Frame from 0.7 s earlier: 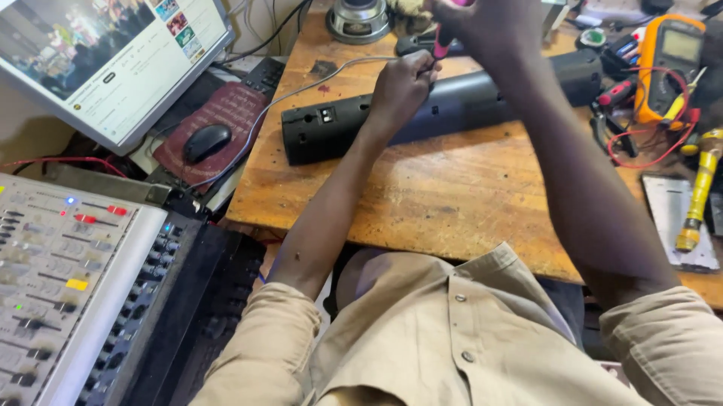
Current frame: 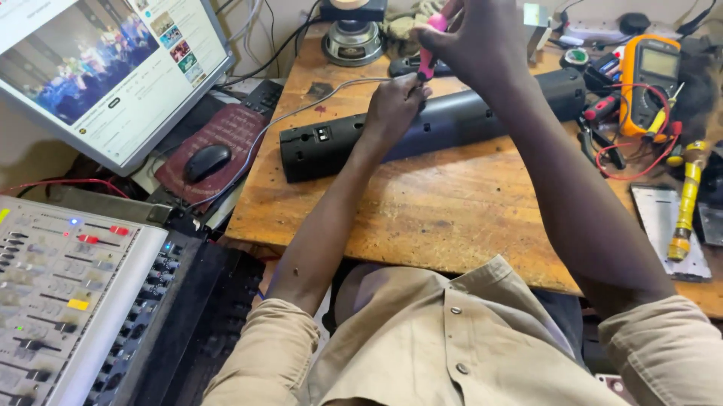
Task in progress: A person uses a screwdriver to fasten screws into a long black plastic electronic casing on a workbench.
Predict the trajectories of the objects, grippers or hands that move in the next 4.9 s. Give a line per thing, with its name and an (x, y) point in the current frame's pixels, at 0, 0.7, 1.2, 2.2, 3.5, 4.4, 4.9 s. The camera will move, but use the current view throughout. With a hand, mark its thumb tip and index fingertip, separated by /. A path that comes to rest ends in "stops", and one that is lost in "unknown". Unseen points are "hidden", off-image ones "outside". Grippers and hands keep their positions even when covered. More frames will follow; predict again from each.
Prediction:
pink-handled screwdriver: (429, 52) (424, 66) (424, 66) (427, 62) (424, 64) (425, 62) (428, 56)
right hand: (412, 39)/(439, 29) (420, 39)/(439, 45) (427, 49)/(429, 45) (421, 38)/(434, 26) (429, 39)/(436, 40) (421, 38)/(420, 19) (418, 37)/(426, 17)

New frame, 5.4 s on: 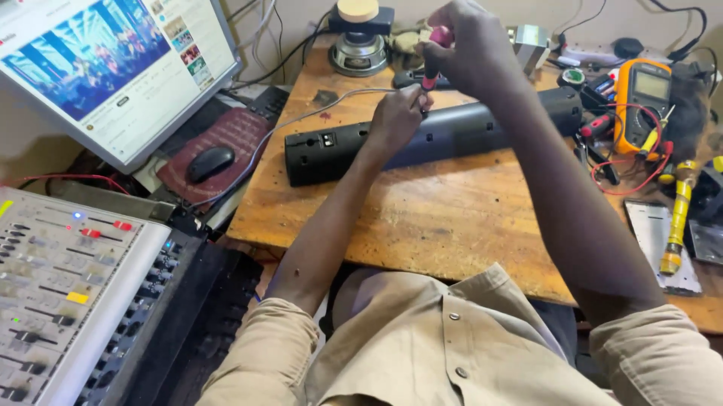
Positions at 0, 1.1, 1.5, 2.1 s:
pink-handled screwdriver: (432, 70) (432, 72) (412, 72) (361, 109)
left hand: (419, 100)/(425, 112) (423, 98)/(423, 108) (414, 92)/(417, 93) (370, 136)/(369, 134)
right hand: (423, 48)/(432, 34) (420, 54)/(440, 51) (396, 33)/(415, 44) (349, 92)/(338, 63)

